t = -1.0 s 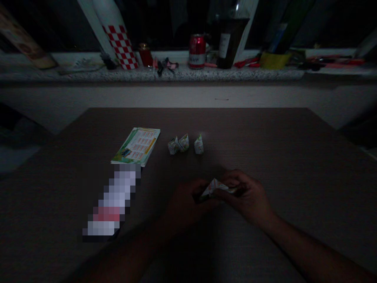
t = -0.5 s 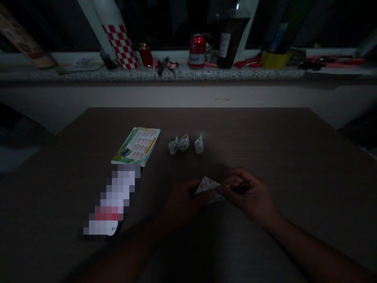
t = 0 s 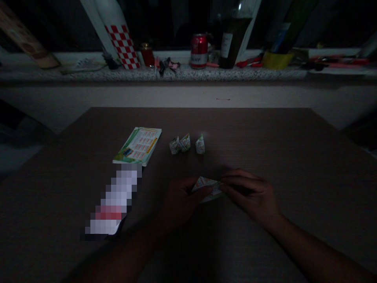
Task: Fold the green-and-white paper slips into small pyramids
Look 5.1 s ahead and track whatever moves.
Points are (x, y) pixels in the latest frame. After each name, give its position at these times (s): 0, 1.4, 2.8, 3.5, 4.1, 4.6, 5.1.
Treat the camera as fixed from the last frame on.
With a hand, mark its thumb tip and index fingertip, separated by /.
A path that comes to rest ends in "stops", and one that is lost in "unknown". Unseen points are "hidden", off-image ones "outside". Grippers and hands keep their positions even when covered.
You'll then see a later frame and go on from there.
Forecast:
green-and-white folded paper slip: (207, 188) (210, 195) (211, 187) (210, 185) (209, 183) stops
left hand: (212, 189)/(211, 190) (215, 193)/(208, 174) (202, 196)/(205, 195) (202, 197)/(205, 196) (201, 188)/(203, 190) (206, 187)/(201, 188) (207, 188)/(203, 187)
right hand: (223, 187)/(219, 184) (224, 192)/(218, 191) (221, 201)/(212, 196) (221, 197)/(216, 197) (220, 187)/(213, 186) (216, 185)/(211, 179) (213, 187)/(209, 176)

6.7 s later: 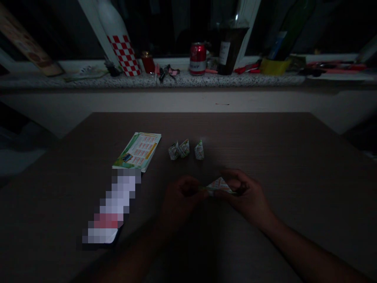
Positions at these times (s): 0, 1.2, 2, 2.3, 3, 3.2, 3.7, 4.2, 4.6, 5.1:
green-and-white folded paper slip: (219, 186) (219, 191) (208, 188) (210, 191) (213, 193) (216, 185) (213, 183) (217, 186) (219, 201) (230, 214)
left hand: (208, 193)/(200, 187) (210, 197)/(202, 215) (210, 193)/(213, 202) (212, 197)/(215, 207) (216, 197)/(220, 196) (208, 192)/(204, 175) (204, 190)/(203, 183) (210, 195)/(209, 191) (207, 191)/(210, 187) (219, 207)/(221, 206)
right hand: (215, 192)/(218, 174) (218, 198)/(221, 181) (226, 192)/(223, 185) (223, 192)/(220, 194) (228, 190)/(236, 214) (232, 184)/(238, 207) (222, 194)/(227, 201) (223, 193)/(219, 190) (226, 202)/(219, 201) (222, 209)/(226, 215)

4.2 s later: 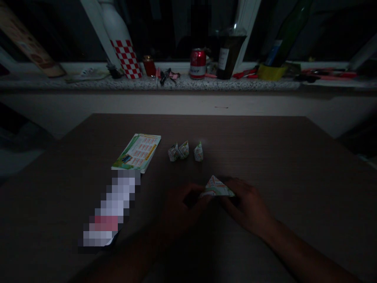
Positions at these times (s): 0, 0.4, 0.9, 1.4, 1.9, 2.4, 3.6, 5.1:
green-and-white folded paper slip: (216, 188) (217, 203) (228, 215) (212, 183) (215, 197) (213, 195) (213, 215) (215, 208)
left hand: (209, 196)/(207, 192) (206, 192)/(208, 188) (217, 207)/(219, 207) (199, 183)/(201, 190) (200, 202)/(215, 194) (203, 200)/(208, 200) (215, 210)/(218, 209) (207, 202)/(205, 205)
right hand: (221, 195)/(217, 191) (224, 203)/(217, 202) (221, 210)/(224, 216) (226, 196)/(227, 181) (221, 210)/(215, 208) (220, 205)/(217, 205) (220, 217)/(225, 228) (219, 201)/(218, 204)

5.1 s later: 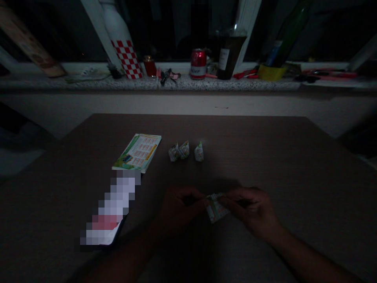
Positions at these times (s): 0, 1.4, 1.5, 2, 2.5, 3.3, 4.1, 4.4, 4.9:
green-and-white folded paper slip: (216, 208) (215, 200) (214, 199) (215, 202) (214, 195) (213, 197) (212, 204) (215, 208) (217, 208)
left hand: (208, 201)/(206, 205) (214, 206)/(208, 210) (212, 204)/(207, 209) (212, 199)/(209, 206) (211, 205)/(213, 195) (211, 200)/(210, 203) (211, 200)/(212, 202) (212, 201)/(211, 209) (211, 200)/(210, 212)
right hand: (220, 201)/(219, 204) (217, 204)/(223, 215) (217, 205)/(217, 210) (219, 198)/(217, 203) (220, 200)/(217, 194) (216, 202)/(222, 207) (216, 205)/(224, 211) (217, 201)/(221, 208) (217, 201)/(218, 203)

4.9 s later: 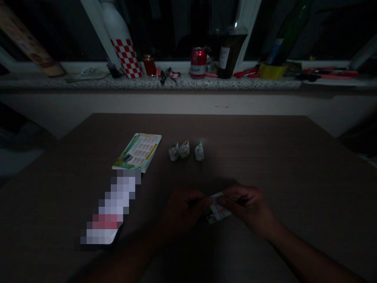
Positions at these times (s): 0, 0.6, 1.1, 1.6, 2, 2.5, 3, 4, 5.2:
green-and-white folded paper slip: (217, 208) (218, 201) (216, 196) (214, 193) (214, 197) (214, 199) (217, 197) (219, 201) (217, 199)
left hand: (212, 200)/(210, 212) (204, 192)/(209, 192) (208, 204)/(210, 195) (205, 201)/(206, 194) (207, 203)/(208, 202) (214, 210)/(218, 200) (208, 200)/(212, 199) (215, 202)/(212, 205) (210, 197)/(205, 198)
right hand: (218, 200)/(218, 202) (225, 192)/(230, 195) (226, 194)/(223, 191) (224, 203)/(222, 194) (226, 200)/(222, 200) (223, 204)/(221, 200) (227, 198)/(226, 201) (225, 196)/(229, 203) (225, 196)/(222, 210)

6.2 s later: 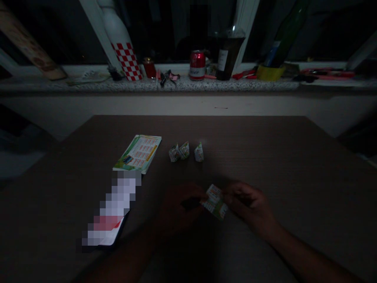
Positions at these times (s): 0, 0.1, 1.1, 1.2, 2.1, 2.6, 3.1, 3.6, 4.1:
green-and-white folded paper slip: (214, 202) (213, 198) (217, 194) (214, 192) (216, 194) (222, 205) (217, 205) (216, 200) (217, 207)
left hand: (207, 207)/(208, 201) (203, 201)/(204, 197) (215, 200)/(205, 201) (214, 199)/(207, 200) (209, 200)/(215, 187) (218, 208)/(216, 195) (216, 203)/(207, 208) (215, 205)/(215, 215) (212, 203)/(213, 219)
right hand: (224, 198)/(222, 195) (224, 205)/(222, 196) (217, 200)/(223, 195) (221, 196)/(219, 190) (220, 202)/(212, 191) (221, 200)/(220, 199) (220, 209)/(217, 202) (221, 207)/(216, 200) (220, 201)/(217, 208)

